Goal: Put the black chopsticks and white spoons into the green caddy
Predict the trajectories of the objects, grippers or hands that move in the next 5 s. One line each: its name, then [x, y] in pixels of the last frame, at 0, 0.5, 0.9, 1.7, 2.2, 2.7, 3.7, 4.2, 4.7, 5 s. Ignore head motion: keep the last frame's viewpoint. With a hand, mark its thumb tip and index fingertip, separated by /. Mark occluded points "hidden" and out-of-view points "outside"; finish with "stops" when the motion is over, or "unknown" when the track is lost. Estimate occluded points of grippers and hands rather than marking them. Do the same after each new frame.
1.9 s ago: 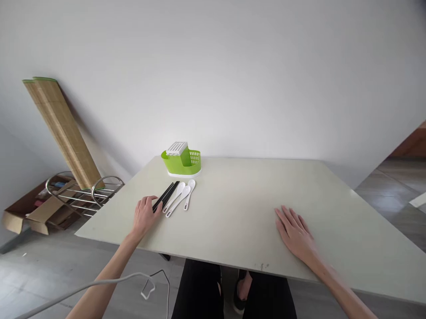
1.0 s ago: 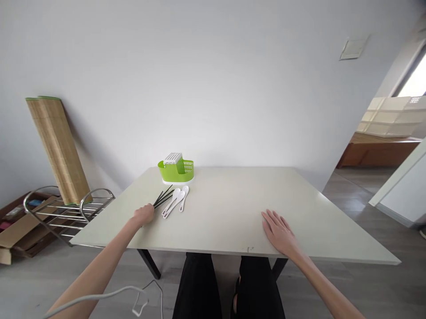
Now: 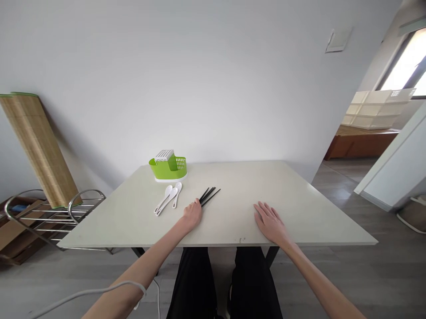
green plastic caddy: [168, 167] [168, 167] [168, 167] [168, 167] [168, 167] [168, 167] [168, 167] [174, 167] [186, 166] [205, 164]
white soup spoon: [167, 200] [167, 200] [171, 197] [178, 190] [234, 198] [241, 200] [237, 208] stops
white soup spoon: [177, 194] [177, 194] [178, 191] [180, 190] [237, 198] [246, 199] [246, 206] stops
white soup spoon: [164, 198] [164, 198] [168, 193] [177, 189] hidden hidden [231, 210] stops
left hand: [195, 210]/[197, 206] [197, 200]/[190, 197] [179, 201]/[161, 200] [183, 198]/[179, 196] [229, 205]/[230, 204] [236, 207]/[238, 205] [233, 198]/[227, 190] [175, 160]/[174, 157] [187, 157]/[184, 152] [211, 156]/[208, 150]

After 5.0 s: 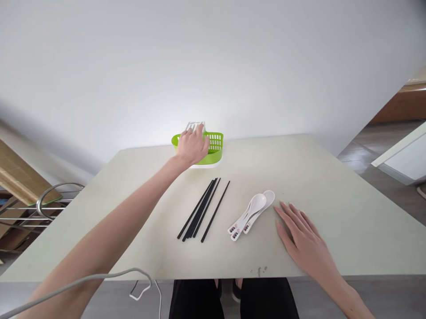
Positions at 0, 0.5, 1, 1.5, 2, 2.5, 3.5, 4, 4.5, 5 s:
green plastic caddy: [199, 148] [225, 152] [234, 159] stops
pair of black chopsticks: [196, 209] [196, 209] [196, 209] [196, 209] [196, 209] [197, 205] [185, 197] [223, 247] [227, 240] [227, 232]
left hand: [207, 137]/[202, 127] [241, 140]/[237, 132] [229, 138]/[230, 129] [192, 210]/[191, 207] [190, 221]/[189, 214] [185, 222]/[186, 216] [172, 220]/[173, 225] [206, 290]/[207, 284] [198, 288]/[200, 295] [196, 273]/[195, 286]
right hand: [279, 227]/[275, 207] [278, 225]/[275, 205] [279, 225]/[275, 206] [279, 226]/[276, 207] [267, 185]/[264, 164] [257, 179]/[253, 164] [226, 219]/[221, 217] [220, 220]/[219, 244] [225, 219]/[223, 242] [224, 217]/[222, 234]

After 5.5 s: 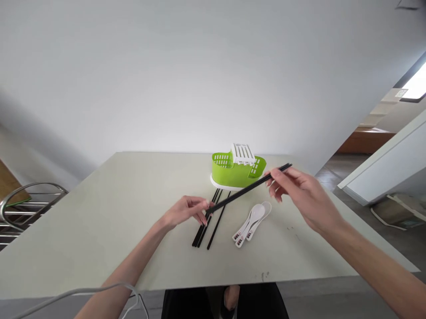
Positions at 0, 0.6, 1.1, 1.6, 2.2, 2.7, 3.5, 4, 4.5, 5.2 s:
pair of black chopsticks: [248, 189] [224, 149] [224, 152] [217, 152] stops
pair of black chopsticks: [205, 218] [205, 218] [205, 218] [205, 218] [205, 218] [205, 218] [199, 196] [227, 188] [233, 193] [202, 130]
left hand: [209, 203]/[210, 212] [185, 179]/[186, 189] [188, 179]/[187, 190] [189, 180]/[188, 191] [189, 180]/[188, 191] [197, 190]/[194, 198] [191, 206]/[194, 208] [230, 177]/[222, 179] [227, 182]/[223, 184] [203, 125]/[196, 127]
right hand: [272, 169]/[267, 179] [224, 134]/[228, 142] [220, 140]/[226, 148] [215, 139]/[220, 144] [214, 139]/[219, 142] [235, 139]/[232, 139] [297, 220]/[289, 222] [275, 220]/[259, 215] [255, 212]/[241, 225] [305, 216]/[295, 215]

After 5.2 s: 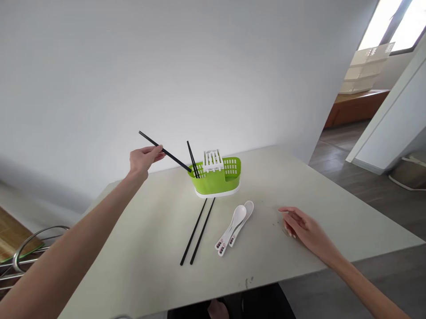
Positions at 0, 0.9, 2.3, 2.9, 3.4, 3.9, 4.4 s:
pair of black chopsticks: [165, 152] [189, 161] [191, 164] stops
pair of black chopsticks: [198, 231] [198, 231] [198, 231] [198, 231] [197, 231] [182, 218] [193, 219]
left hand: [165, 147]/[161, 150] [194, 160]/[187, 160] [197, 154]/[196, 160] [179, 172]/[180, 179] [199, 227]/[196, 224] [180, 223]/[181, 228] [197, 220]/[202, 222]
right hand: [285, 214]/[279, 212] [282, 213]/[278, 215] [282, 214]/[278, 217] [282, 214]/[278, 216] [283, 215]/[279, 217] [282, 216]/[280, 217] [210, 250]/[201, 254]

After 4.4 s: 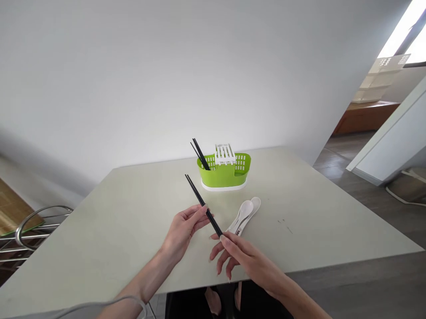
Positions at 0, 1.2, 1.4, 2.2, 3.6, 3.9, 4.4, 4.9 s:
pair of black chopsticks: [205, 206] [180, 150] [189, 152] [196, 155] stops
white soup spoon: [241, 218] [241, 218] [241, 218] [241, 218] [222, 202] [193, 166] [192, 157] [194, 162]
left hand: [208, 208]/[211, 211] [181, 147]/[177, 150] [194, 151]/[188, 153] [198, 155]/[190, 154] [227, 183]/[222, 195] [185, 153]/[184, 166] [187, 155]/[187, 155] [187, 162]/[195, 160]
right hand: [222, 236]/[210, 240] [289, 216]/[284, 216] stops

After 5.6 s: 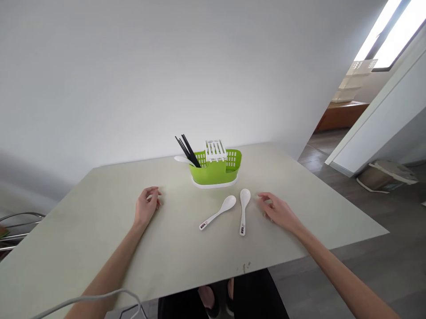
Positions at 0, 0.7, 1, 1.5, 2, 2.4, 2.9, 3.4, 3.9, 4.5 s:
white soup spoon: [244, 210] [230, 175] [187, 149] [186, 157] [186, 162] stops
white soup spoon: [220, 212] [220, 212] [220, 212] [220, 212] [220, 212] [220, 212] [220, 212] [213, 220] [199, 145] [197, 164]
left hand: [160, 191]/[159, 190] [160, 195]/[162, 194] [160, 196]/[162, 196] [162, 198]/[164, 197] stops
right hand: [258, 200]/[257, 198] [242, 158]/[247, 164] [201, 134]/[204, 137] [189, 160]/[191, 164] [192, 161]/[188, 160] [188, 164]/[183, 159] [222, 197]/[223, 195] [222, 202]/[229, 208] [206, 136]/[209, 139] [203, 164]/[199, 166]

